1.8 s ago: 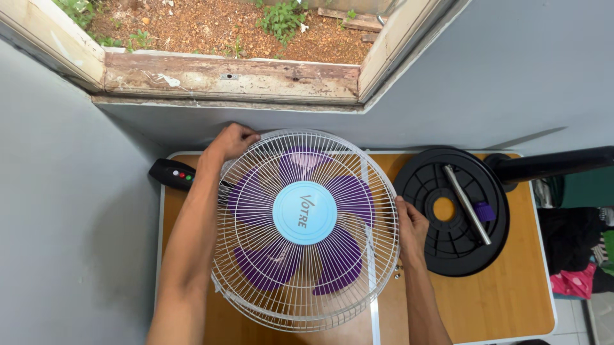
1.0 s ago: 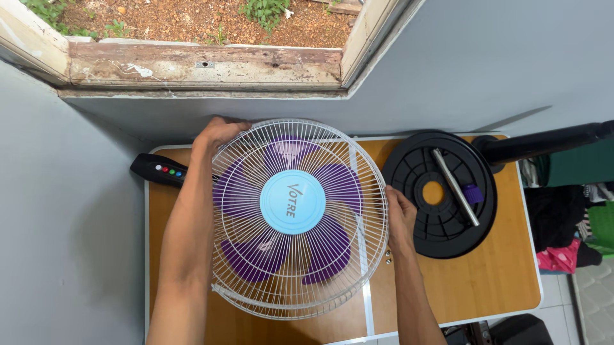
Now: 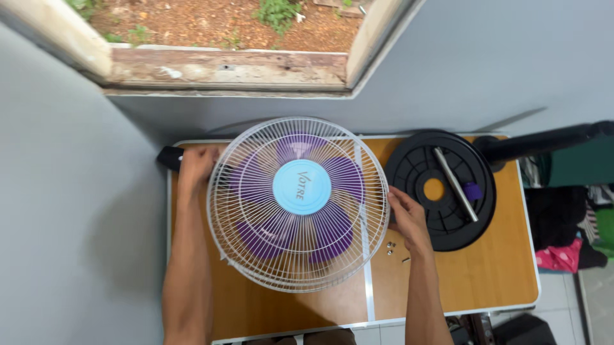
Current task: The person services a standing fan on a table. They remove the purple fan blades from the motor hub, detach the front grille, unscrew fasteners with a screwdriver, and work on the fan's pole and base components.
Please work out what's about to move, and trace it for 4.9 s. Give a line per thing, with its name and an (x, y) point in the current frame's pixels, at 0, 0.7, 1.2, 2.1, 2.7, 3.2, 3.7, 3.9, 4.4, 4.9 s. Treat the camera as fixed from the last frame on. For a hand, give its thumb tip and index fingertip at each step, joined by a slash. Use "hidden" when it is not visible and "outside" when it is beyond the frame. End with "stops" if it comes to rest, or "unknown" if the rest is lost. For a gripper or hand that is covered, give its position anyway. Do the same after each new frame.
left hand: (217, 144)/(221, 151) (211, 201)/(218, 207) (240, 268)/(228, 250) (247, 274)/(245, 268) (243, 279)/(251, 277) (368, 279)/(369, 281) (363, 225)/(353, 217) (335, 215)/(335, 209) (278, 237)/(286, 237) (310, 252)/(318, 255)
right hand: (391, 194)/(388, 187) (391, 211)/(392, 208) (380, 243)/(385, 223) (371, 261)/(371, 241) (369, 267)/(375, 247) (378, 267)/(379, 254) (366, 222)/(370, 216) (358, 215)/(364, 205) (352, 213)/(355, 206) (387, 248)/(388, 243)

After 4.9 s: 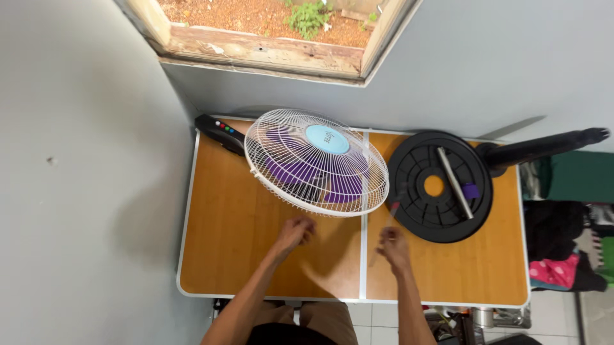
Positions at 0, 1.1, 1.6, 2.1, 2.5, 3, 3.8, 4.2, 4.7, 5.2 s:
screwdriver with black and red handle: (393, 213) (228, 121) (230, 136) (235, 143) (236, 142) (229, 138) (233, 139) (231, 138) (233, 136) (234, 133)
left hand: (310, 218)/(317, 223) (256, 157)/(258, 157) (257, 153)/(259, 155) (262, 156)/(260, 160) (260, 156)/(264, 158) (260, 154)/(264, 157) (262, 156)/(263, 159) stops
right hand: (380, 225)/(382, 222) (265, 171)/(268, 163) (267, 183)/(267, 174) (267, 183)/(269, 174) (262, 181)/(265, 175) (234, 149)/(241, 154) (242, 150)/(242, 152) (234, 154)/(247, 153) (232, 151)/(239, 149) (231, 150)/(244, 149)

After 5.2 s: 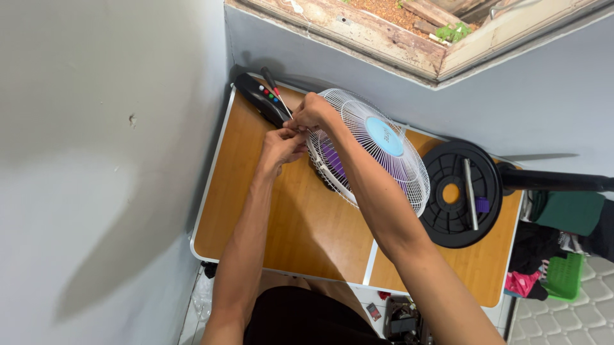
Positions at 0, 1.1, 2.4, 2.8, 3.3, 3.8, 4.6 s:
screwdriver with black and red handle: (285, 105) (284, 118) (279, 111) (280, 113) (282, 111) (284, 104) (287, 105)
left hand: (308, 132)/(303, 140) (309, 144)/(295, 140) (296, 122)/(297, 126) (296, 125)/(296, 129) (303, 128)/(299, 131) (303, 123)/(304, 128) (308, 131)/(303, 133)
right hand: (282, 125)/(295, 127) (328, 181)/(336, 167) (329, 179)/(335, 168) (328, 179)/(335, 170) (329, 179)/(335, 169) (328, 178)/(334, 169) (317, 116)/(316, 108)

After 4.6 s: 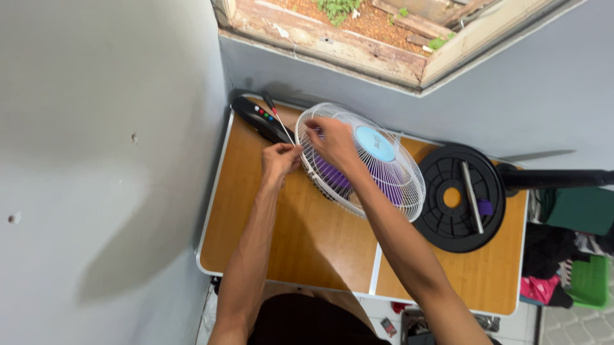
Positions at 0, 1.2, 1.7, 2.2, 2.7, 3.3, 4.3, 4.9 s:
screwdriver with black and red handle: (281, 123) (280, 126) (281, 128) (281, 130) (280, 129) (279, 129) (276, 144) (276, 143)
left hand: (302, 145)/(298, 147) (286, 118)/(288, 121) (287, 119)/(286, 124) (285, 122)/(287, 127) (284, 121)/(286, 125) (283, 117)/(256, 99) (263, 104)/(253, 103) (261, 110)/(255, 103)
right hand: (307, 130)/(307, 123) (288, 142)/(289, 143) (286, 142)/(289, 144) (285, 142)/(285, 144) (280, 144)/(287, 143) (278, 138)/(291, 131) (321, 193)/(326, 189) (319, 193)/(322, 189)

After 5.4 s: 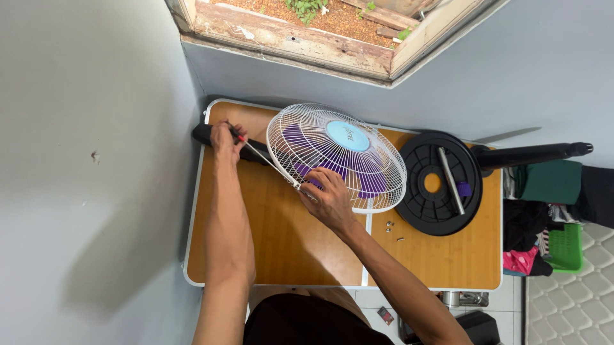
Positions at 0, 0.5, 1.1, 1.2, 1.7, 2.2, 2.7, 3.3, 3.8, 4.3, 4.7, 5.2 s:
screwdriver with black and red handle: (254, 149) (251, 149) (252, 150) (252, 150) (255, 148) (254, 149) (254, 150) (254, 152) (248, 155) (307, 171) (411, 188) (411, 245)
left hand: (231, 114)/(225, 112) (231, 113)/(226, 113) (232, 116)/(230, 117) (230, 118)/(227, 117) (235, 117)/(229, 113) (228, 121)/(228, 114) (230, 116)/(229, 114) (227, 118)/(231, 117) (225, 94)/(234, 93) (315, 124)/(320, 110) (384, 217)/(386, 213) (403, 233)/(405, 232)
right hand: (301, 192)/(304, 187) (301, 192)/(304, 187) (300, 192)/(304, 187) (300, 192)/(304, 187) (300, 193)/(303, 187) (298, 192)/(303, 186) (301, 193)/(304, 187) (302, 193)/(305, 188) (300, 188)/(301, 181) (310, 184)/(308, 178) (407, 196)/(411, 189) (425, 240)/(422, 239)

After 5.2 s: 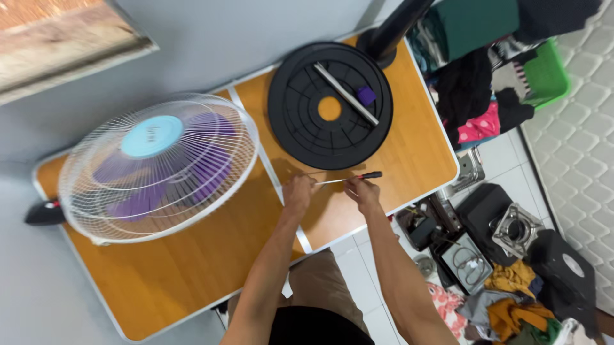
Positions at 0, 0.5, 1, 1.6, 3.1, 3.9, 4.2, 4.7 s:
fan head with white grille and purple blades: (159, 167) (159, 167) (159, 167) (159, 167) (183, 185) (172, 157) (164, 146) (162, 140)
screwdriver with black and red handle: (347, 179) (345, 174) (344, 168) (342, 160) stops
left hand: (315, 181)/(320, 177) (300, 166)/(309, 158) (300, 158)/(298, 157) (245, 160)/(247, 158) (66, 184)/(104, 180) (73, 175)/(104, 172) (70, 173)/(97, 167) (73, 168)/(96, 160)
right hand: (349, 172)/(347, 171) (339, 160)/(338, 167) (348, 164)/(346, 167) (275, 116)/(274, 124) (255, 162)/(271, 140) (245, 131)/(256, 111) (243, 124)/(252, 97) (239, 113)/(245, 84)

